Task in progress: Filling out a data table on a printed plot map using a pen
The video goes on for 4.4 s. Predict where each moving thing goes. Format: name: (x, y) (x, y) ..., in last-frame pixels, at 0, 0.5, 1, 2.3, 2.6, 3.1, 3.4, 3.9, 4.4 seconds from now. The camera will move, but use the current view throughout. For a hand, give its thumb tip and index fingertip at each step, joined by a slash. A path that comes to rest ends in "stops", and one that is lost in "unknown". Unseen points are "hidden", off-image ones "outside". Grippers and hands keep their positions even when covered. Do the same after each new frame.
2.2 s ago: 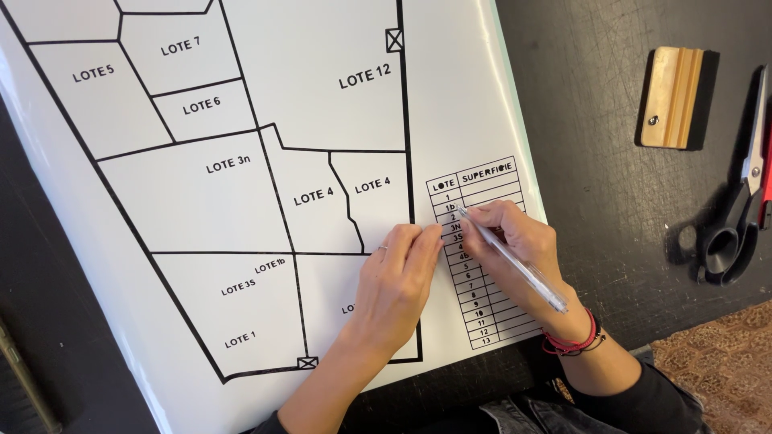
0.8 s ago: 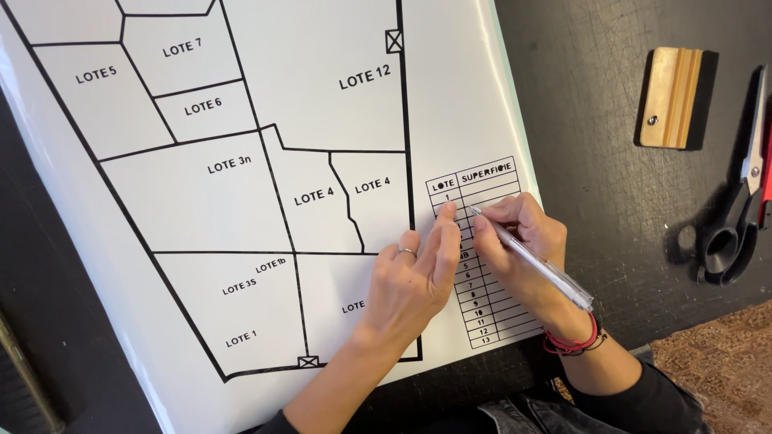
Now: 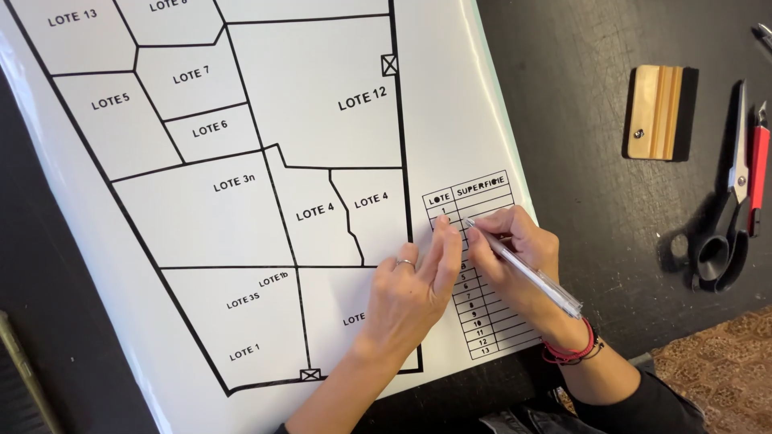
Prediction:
clear silver pen-shaped tool: (525, 268) (512, 271) (505, 272) (509, 289) (542, 263) (496, 251) stops
left hand: (419, 260)/(453, 228) (416, 248)/(421, 221) (417, 245)/(421, 220) (434, 251)/(430, 222) (425, 248)/(419, 230) (433, 237)/(423, 228) stops
right hand: (471, 230)/(481, 229) (458, 241)/(470, 233) (454, 240)/(464, 236) (452, 261)/(464, 261) (481, 233)/(490, 234) (450, 220)/(461, 216) (449, 219)/(458, 218) (452, 220)/(460, 217) (455, 223)/(465, 220)

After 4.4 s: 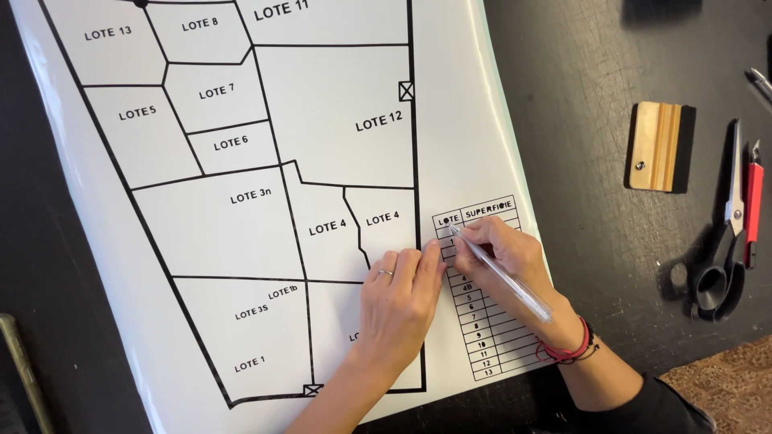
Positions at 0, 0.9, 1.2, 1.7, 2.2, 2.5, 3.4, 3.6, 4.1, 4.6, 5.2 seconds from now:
clear silver pen-shaped tool: (499, 272) (501, 272) (508, 273) (502, 272) (501, 269) (499, 271) (491, 278) (501, 279) (515, 260) (490, 282) (486, 283)
left hand: (439, 257)/(434, 242) (440, 257)/(434, 241) (439, 255)/(435, 242) (439, 255)/(434, 241) (438, 256)/(435, 243) (438, 255)/(431, 217) (436, 246)/(445, 221) (438, 246)/(439, 235) (420, 243)/(416, 253) (438, 252)/(423, 247) (437, 250)/(428, 245)
right hand: (461, 244)/(472, 241) (461, 243)/(470, 241) (464, 240)/(474, 238) (461, 244)/(472, 240) (462, 241)/(471, 240) (458, 239)/(469, 240) (457, 236)/(463, 243) (455, 247)/(463, 249) (475, 233)/(485, 228) (459, 259)/(471, 252) (455, 255)/(466, 256)

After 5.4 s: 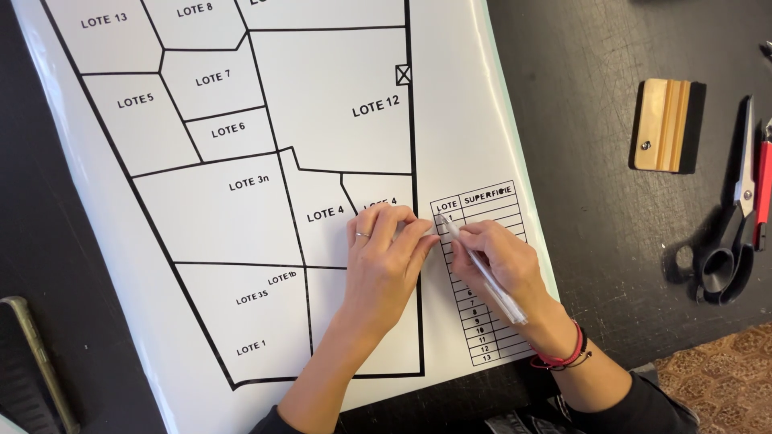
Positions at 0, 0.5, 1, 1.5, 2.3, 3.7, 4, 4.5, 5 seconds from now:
left hand: (435, 232)/(426, 229) (435, 232)/(426, 229) (434, 233)/(424, 195) (434, 234)/(432, 194) (434, 234)/(415, 187) (435, 237)/(418, 191) (435, 237)/(418, 193) (433, 236)/(416, 192) (429, 231)/(436, 198)

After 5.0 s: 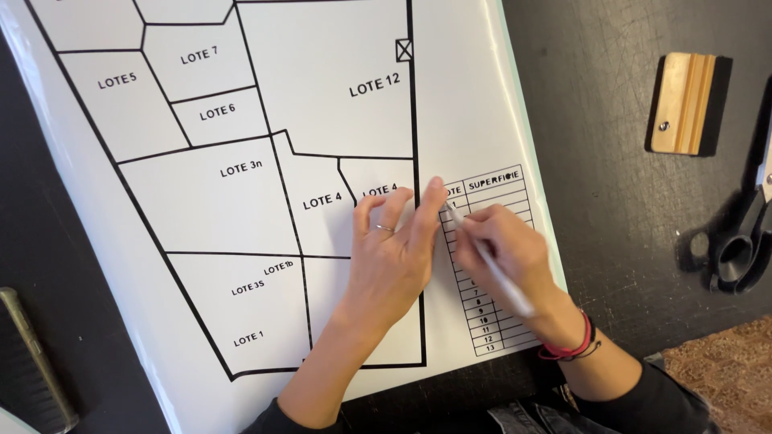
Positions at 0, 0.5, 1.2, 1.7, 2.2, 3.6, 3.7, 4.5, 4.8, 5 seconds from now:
clear silver pen-shaped tool: (489, 259) (537, 241) (490, 259) (485, 259) (481, 265) (472, 268) stops
left hand: (433, 219)/(442, 185) (451, 227)/(413, 171) (411, 215)/(411, 188) (401, 213)/(408, 181) (398, 222)/(422, 182) (393, 229)/(424, 183) (393, 229)/(424, 183) (410, 217)/(413, 181) (411, 217)/(415, 182) (413, 219)/(421, 182)
right hand: (464, 225)/(472, 237) (507, 211)/(508, 204) (460, 234)/(469, 225) (461, 235)/(464, 230) (464, 232)/(460, 235) (460, 237)/(456, 239) (460, 237)/(456, 239) (454, 234)/(453, 244) stops

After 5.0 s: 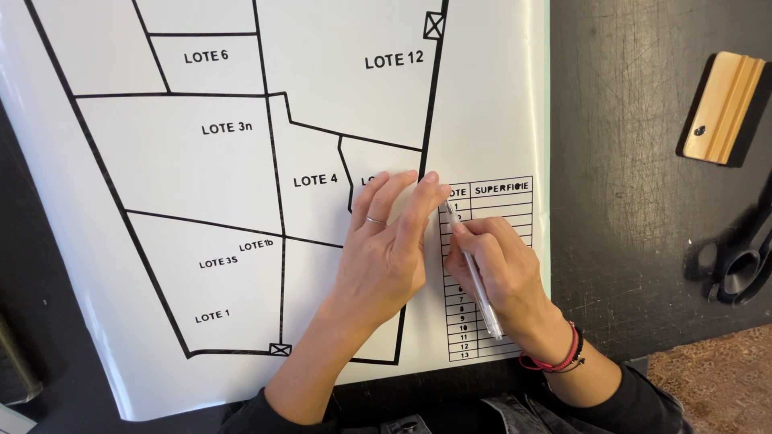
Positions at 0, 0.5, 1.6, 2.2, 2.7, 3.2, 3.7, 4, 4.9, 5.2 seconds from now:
clear silver pen-shaped tool: (474, 268) (488, 268) (504, 272) (520, 258) (590, 267) (536, 254) (532, 258) (531, 259) (539, 259) (568, 268)
left hand: (418, 213)/(436, 176) (414, 210)/(406, 163) (425, 219)/(441, 180) (413, 221)/(452, 195) (411, 212)/(431, 183) (471, 212)/(479, 209) (475, 213)/(470, 209) (471, 211)/(474, 209) (474, 212)/(475, 208) (473, 215)/(476, 201)
right hand: (459, 232)/(460, 246) (470, 228)/(470, 238) (474, 233)/(482, 237) (494, 220)/(501, 220) (562, 229)/(562, 216) (492, 214)/(507, 205) (493, 214)/(504, 219) (494, 218)/(506, 222) (501, 218)/(513, 220) (509, 235)/(519, 240)

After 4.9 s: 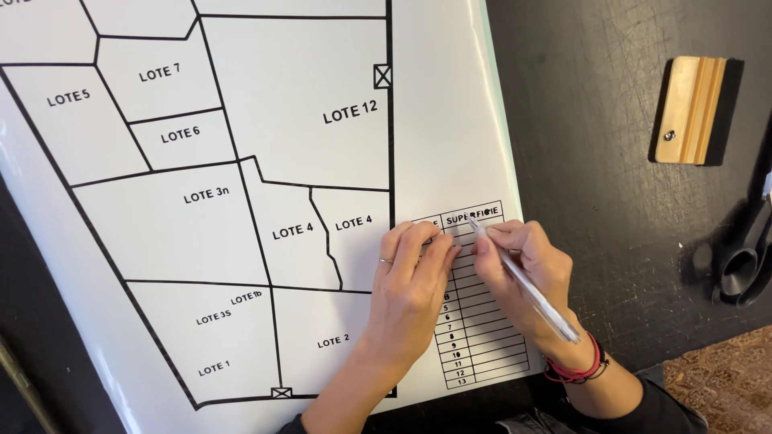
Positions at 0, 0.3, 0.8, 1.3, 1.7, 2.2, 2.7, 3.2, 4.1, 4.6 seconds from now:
clear silver pen-shaped tool: (523, 280) (552, 287) (530, 279) (529, 277) (530, 279) (531, 281) (527, 279) (560, 292) (540, 279) (541, 280)
left hand: (450, 241)/(449, 238) (448, 245)/(448, 232) (454, 248)/(456, 240) (469, 250)/(464, 230) (468, 249)/(463, 229) (468, 251)/(462, 228) (472, 252)/(461, 216) (478, 251)/(470, 217) (481, 255)/(474, 217) (476, 254)/(474, 224)
right hand: (481, 241)/(494, 241) (490, 258)/(501, 262) (490, 239)/(501, 237) (486, 240)/(494, 235) (487, 240)/(494, 236) (488, 241)/(497, 239) (485, 240)/(492, 237) (513, 242)/(517, 245) (498, 236)/(506, 232) (499, 237)/(507, 234)

